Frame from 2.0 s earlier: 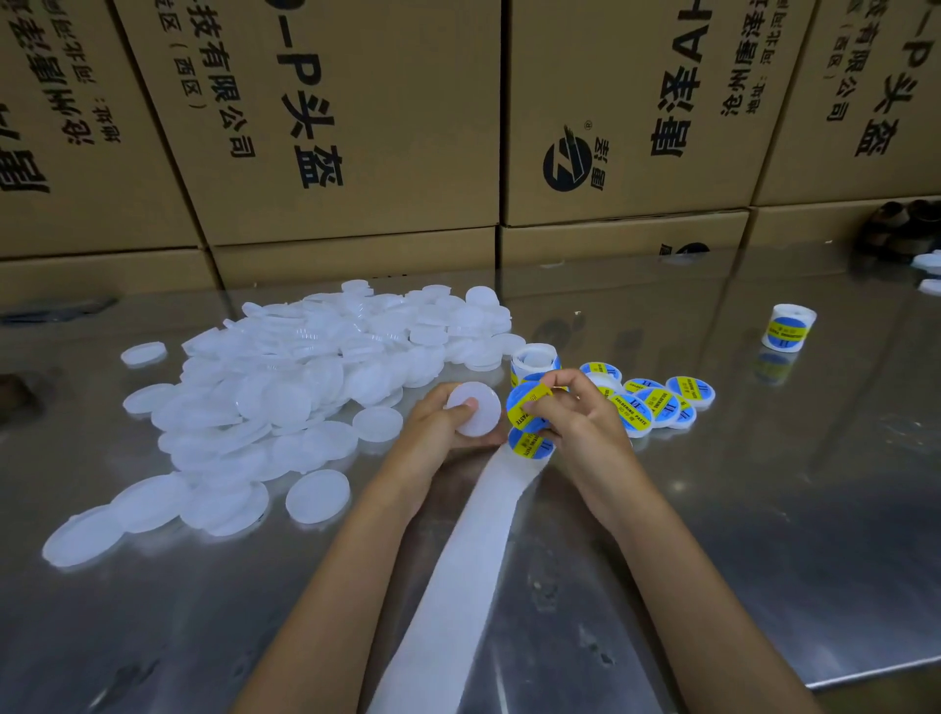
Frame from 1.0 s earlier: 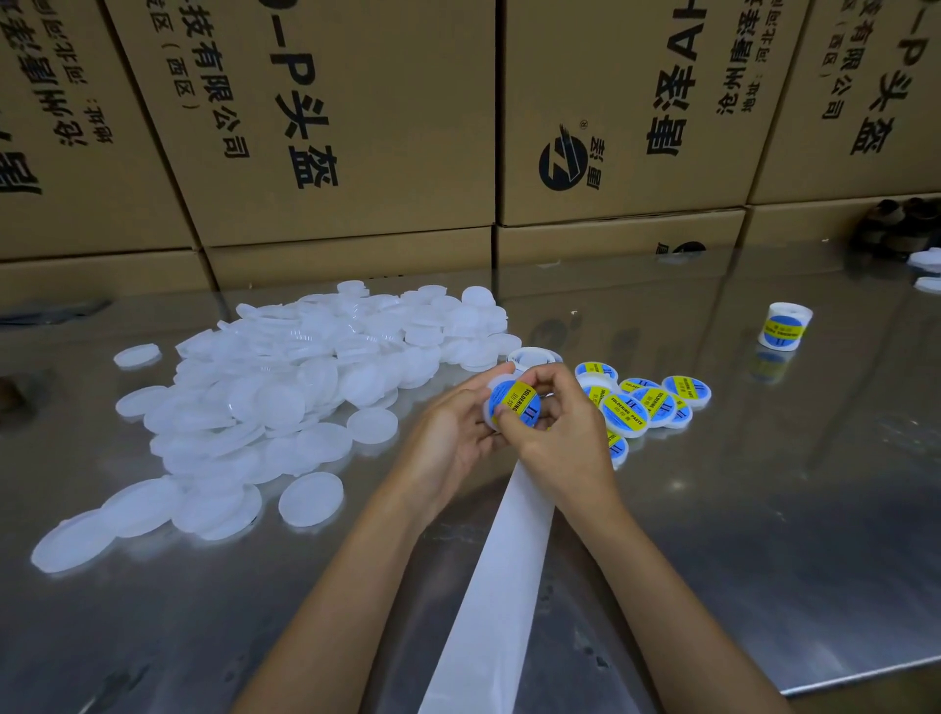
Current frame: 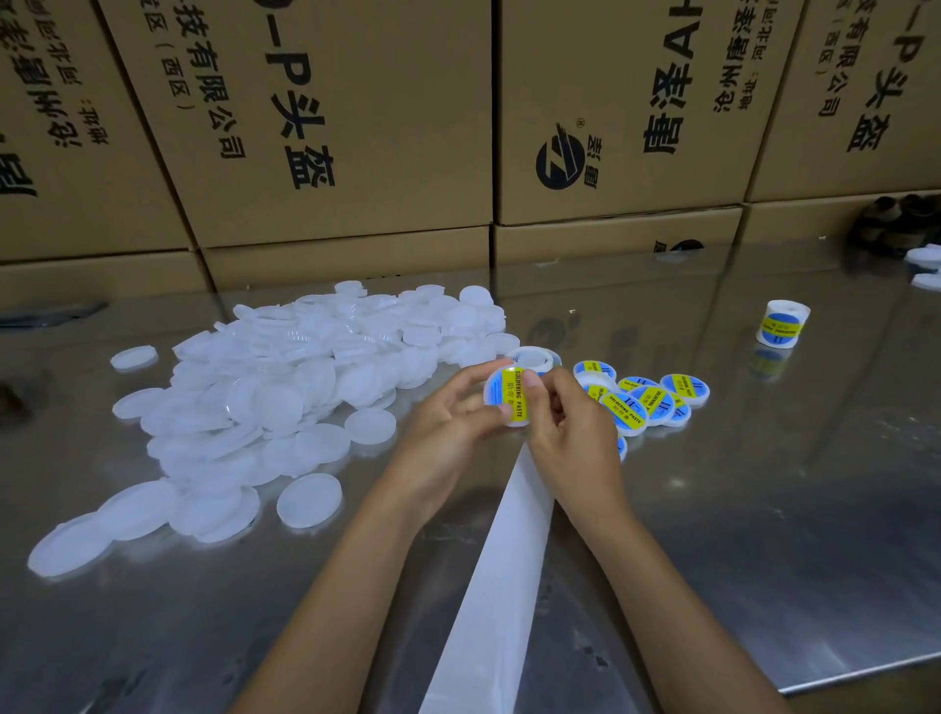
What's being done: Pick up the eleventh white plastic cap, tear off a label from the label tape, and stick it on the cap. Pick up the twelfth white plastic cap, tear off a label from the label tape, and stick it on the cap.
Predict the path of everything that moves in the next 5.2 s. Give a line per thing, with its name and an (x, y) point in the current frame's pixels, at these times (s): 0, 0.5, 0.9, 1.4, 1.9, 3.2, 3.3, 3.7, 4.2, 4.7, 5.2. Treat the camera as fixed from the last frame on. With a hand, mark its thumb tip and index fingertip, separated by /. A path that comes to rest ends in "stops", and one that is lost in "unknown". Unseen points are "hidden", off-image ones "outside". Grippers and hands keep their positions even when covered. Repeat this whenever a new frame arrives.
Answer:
white plastic cap: (510, 396) (489, 376) (506, 387) (499, 387) (500, 407) (499, 404) (503, 399) (510, 398) (538, 370) (611, 382) (611, 382)
round blue and yellow label: (510, 396) (489, 376) (506, 387) (499, 387) (500, 407) (499, 404) (503, 399) (510, 398) (538, 370) (611, 381) (611, 381)
label tape roll with trailing white backing strip: (523, 508) (523, 508) (523, 508) (523, 508) (523, 508) (523, 508) (523, 508) (523, 508) (523, 508) (523, 508) (564, 497)
left hand: (510, 404)/(516, 365) (486, 382)/(469, 371) (502, 383)/(487, 357) (500, 384)/(498, 355) (491, 367)/(511, 377) (512, 394)/(505, 388) (517, 406)/(511, 379) (507, 394)/(515, 366) (471, 363)/(496, 367) (473, 404)/(492, 394) (392, 425)/(373, 418)
right hand: (532, 374)/(540, 409) (491, 386)/(510, 428) (536, 378)/(524, 408) (503, 382)/(519, 417) (507, 387)/(539, 425) (526, 387)/(525, 425) (533, 382)/(531, 425) (519, 376)/(534, 429) (552, 358)/(544, 417) (604, 391)/(583, 386) (575, 404)/(560, 387)

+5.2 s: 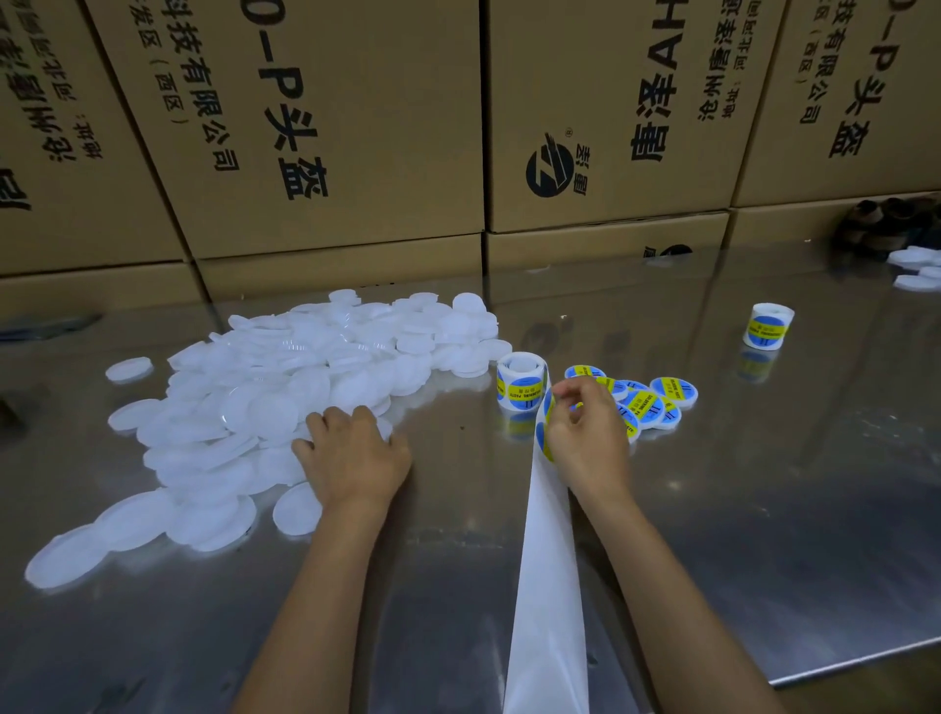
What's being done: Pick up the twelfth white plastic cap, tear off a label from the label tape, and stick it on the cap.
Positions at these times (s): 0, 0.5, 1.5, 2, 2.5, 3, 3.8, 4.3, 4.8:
white plastic cap: (370, 430) (404, 406) (459, 417) (464, 424) (459, 422) (463, 425) (504, 411) (504, 411) (500, 388)
round blue and yellow label: (545, 439) (504, 457) (484, 484) (483, 487) (486, 485) (495, 433) (510, 408) (509, 410) (501, 388)
label tape roll with trailing white backing strip: (548, 498) (477, 501) (475, 516) (469, 520) (476, 520) (474, 494) (536, 505) stops
left hand: (387, 432)/(368, 426) (392, 391)/(407, 405) (450, 411)/(465, 408) (455, 415)/(467, 412) (451, 412)/(463, 408) (456, 413)/(469, 413) (483, 405)/(506, 396) (486, 401)/(509, 395) (477, 390)/(499, 380)
right hand: (566, 409)/(550, 392) (493, 450)/(501, 403) (470, 484)/(485, 457) (478, 473)/(482, 456) (482, 468)/(485, 460) (500, 424)/(504, 415) (492, 411)/(516, 390) (490, 415)/(516, 394) (482, 398)/(527, 372)

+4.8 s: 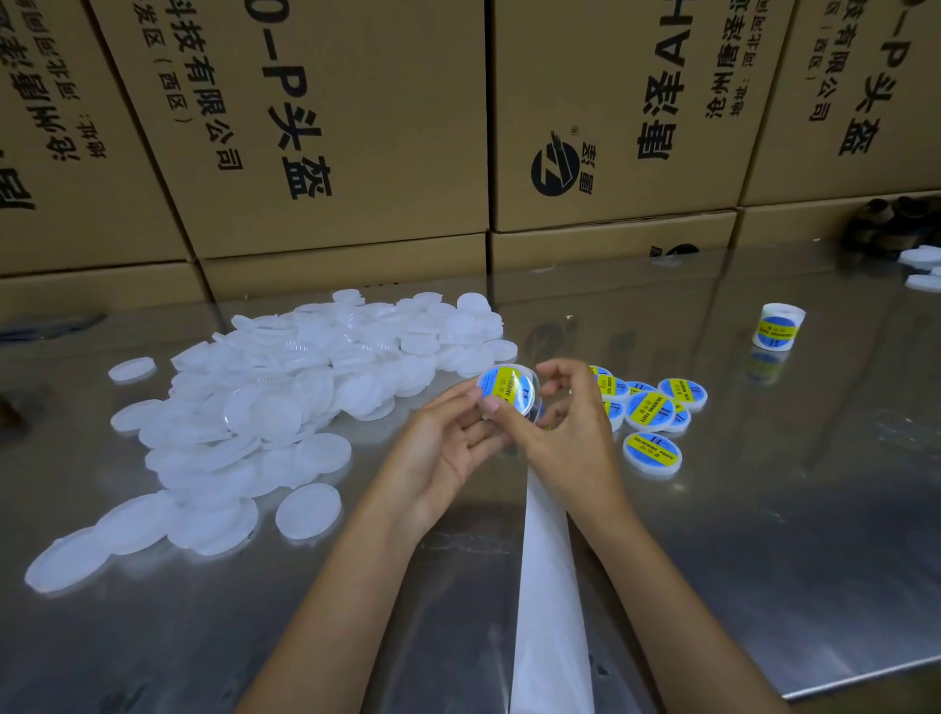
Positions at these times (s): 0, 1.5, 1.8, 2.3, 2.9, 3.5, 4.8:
white plastic cap: (507, 390) (494, 413) (513, 415) (495, 411) (516, 416) (495, 409) (583, 364)
round blue and yellow label: (507, 390) (494, 411) (513, 415) (495, 411) (516, 416) (495, 409) (583, 364)
left hand: (484, 392)/(505, 381) (476, 375)/(481, 389) (517, 429)/(514, 378) (481, 380)/(488, 374) (521, 426)/(510, 386) (484, 391)/(486, 381) (471, 392)/(487, 396)
right hand: (488, 400)/(534, 374) (519, 389)/(539, 434) (533, 378)/(549, 427) (482, 407)/(514, 428) (538, 379)/(543, 434) (510, 396)/(523, 444) (584, 373)/(560, 404)

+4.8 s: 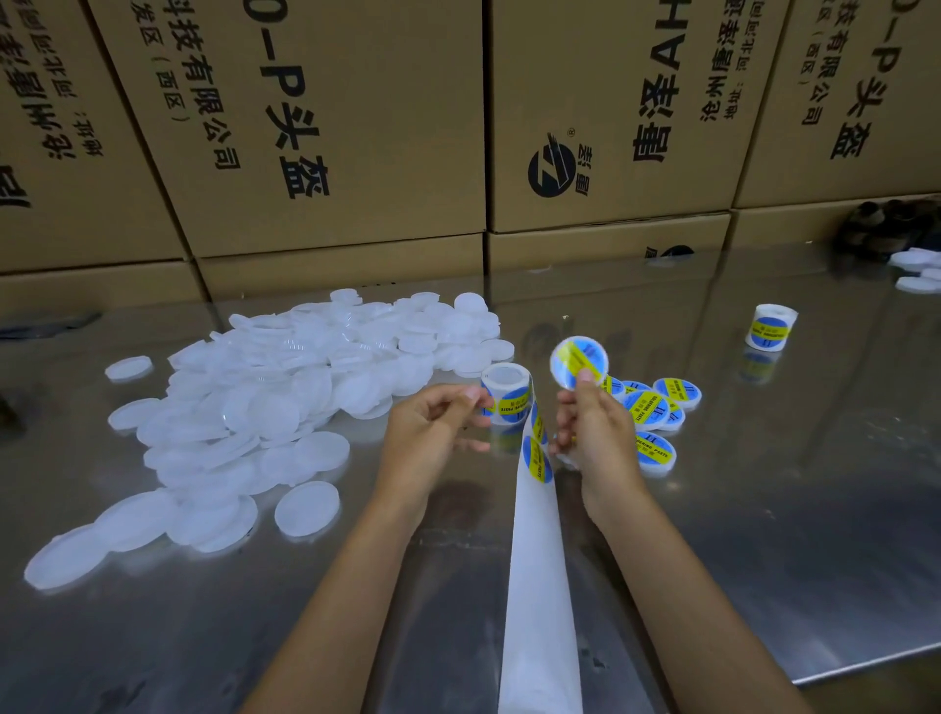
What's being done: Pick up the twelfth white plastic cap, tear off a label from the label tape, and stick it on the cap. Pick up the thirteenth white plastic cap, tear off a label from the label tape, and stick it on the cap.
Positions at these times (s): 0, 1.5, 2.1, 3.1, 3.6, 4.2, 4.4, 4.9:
white plastic cap: (579, 364) (609, 393) stops
white plastic cap: (324, 452) (392, 451) (422, 419) (452, 410) (445, 405) (437, 410) (422, 401) (469, 398)
round blue and yellow label: (579, 364) (609, 392) stops
round blue and yellow label: (538, 459) (506, 458) (489, 462) (490, 477) (490, 461) (498, 422) (509, 409) (479, 395)
label tape roll with trailing white backing strip: (537, 501) (493, 507) (457, 507) (480, 517) (487, 508) (472, 493) (496, 500) (496, 500)
left hand: (468, 391)/(485, 394) (400, 443)/(376, 411) (433, 429)/(411, 417) (460, 411)/(459, 414) (453, 403)/(451, 405) (438, 410)/(447, 389) (409, 389)/(444, 389) (448, 388)/(484, 387)
right hand: (581, 372)/(557, 403) (510, 461)/(484, 435) (474, 458)/(494, 434) (488, 467)/(495, 440) (489, 456)/(492, 445) (516, 413)/(520, 412) (497, 415)/(518, 402) (465, 395)/(488, 380)

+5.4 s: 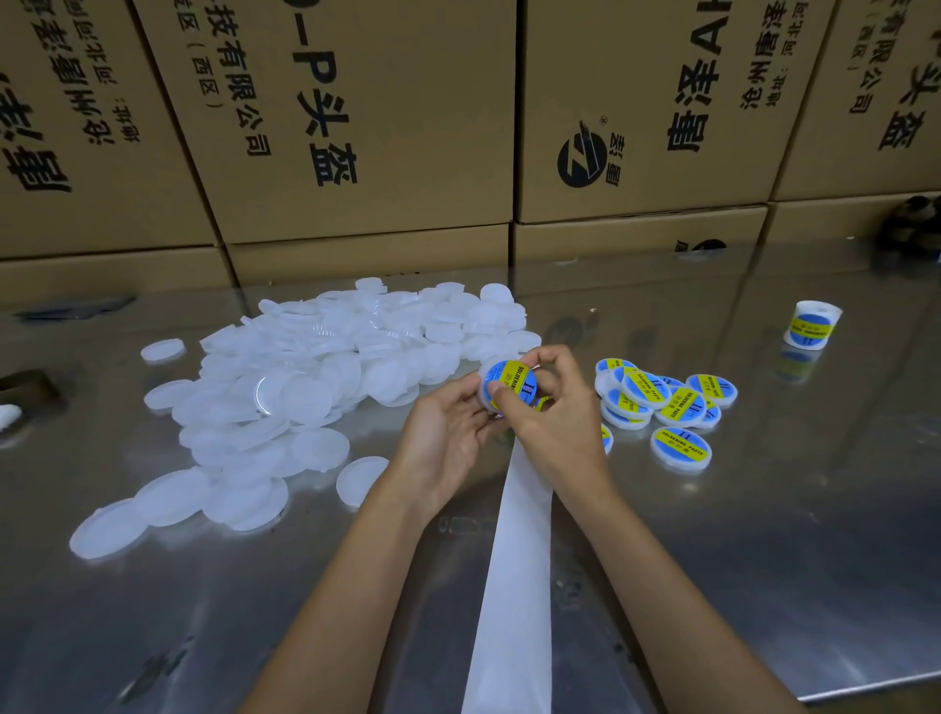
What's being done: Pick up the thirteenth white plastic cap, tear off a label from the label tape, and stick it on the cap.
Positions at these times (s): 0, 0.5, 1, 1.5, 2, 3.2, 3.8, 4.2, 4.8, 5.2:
white plastic cap: (506, 387) (509, 387) (504, 374) (505, 389) (497, 390) (496, 397) (508, 394) (494, 410) (499, 405) (494, 401)
round blue and yellow label: (510, 386) (512, 386) (504, 374) (505, 389) (497, 390) (496, 397) (508, 394) (494, 410) (499, 405) (494, 401)
left hand: (480, 378)/(515, 375) (482, 379)/(521, 378) (477, 370)/(514, 367) (495, 394)/(503, 366) (494, 384)/(478, 374) (487, 383)/(488, 363) (513, 418)/(508, 364) (493, 389)/(487, 378) (499, 419)/(497, 376) (487, 391)/(489, 372)
right hand: (494, 384)/(521, 369) (492, 384)/(522, 375) (493, 377)/(518, 407) (535, 373)/(533, 409) (491, 383)/(518, 415) (496, 388)/(522, 424) (524, 378)/(535, 425) (517, 388)/(497, 414) (528, 384)/(503, 413) (486, 392)/(510, 433)

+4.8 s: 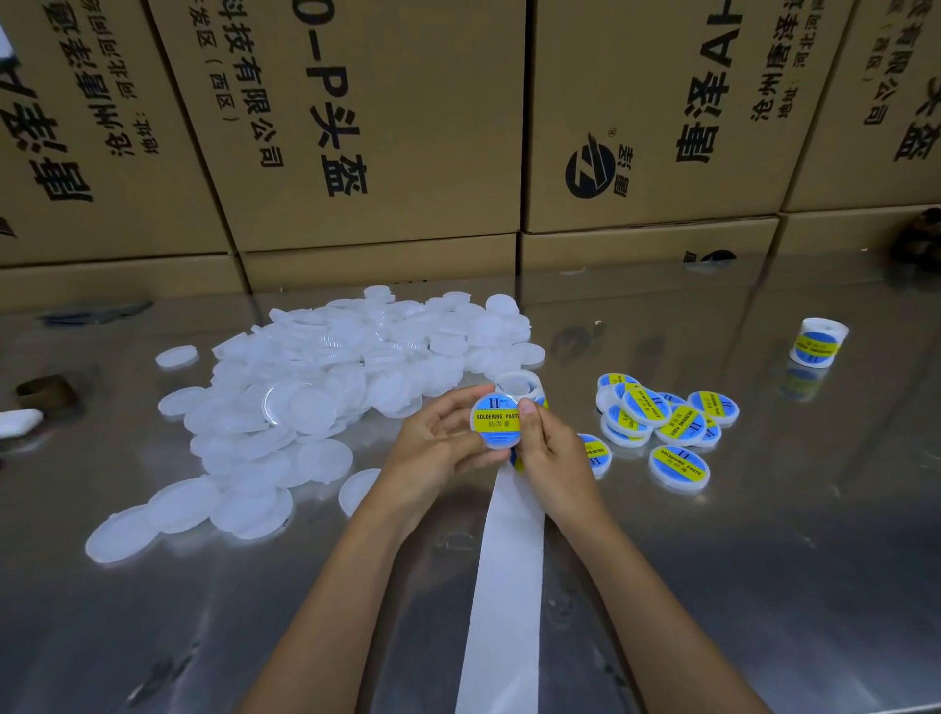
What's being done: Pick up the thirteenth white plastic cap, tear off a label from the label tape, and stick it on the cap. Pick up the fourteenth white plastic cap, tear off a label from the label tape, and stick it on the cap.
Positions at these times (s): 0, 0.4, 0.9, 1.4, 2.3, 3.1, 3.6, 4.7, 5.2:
white plastic cap: (498, 421) (493, 418) (498, 420) (496, 422) (508, 415) (506, 418) (503, 420) (525, 413) (642, 396)
round blue and yellow label: (498, 421) (493, 418) (498, 420) (496, 422) (508, 415) (506, 418) (503, 420) (525, 413) (642, 396)
left hand: (498, 436)/(497, 393) (486, 408)/(489, 389) (498, 420)/(500, 391) (493, 403)/(496, 392) (521, 435)/(514, 388) (496, 411)/(508, 390) (510, 415)/(500, 390) (492, 376)/(508, 372) (483, 394)/(499, 390)
right hand: (527, 401)/(502, 429) (485, 409)/(509, 449) (511, 400)/(521, 454) (517, 398)/(528, 453) (535, 388)/(530, 445) (520, 398)/(524, 455) (514, 399)/(520, 451) (538, 390)/(539, 448) (611, 397)/(594, 398)

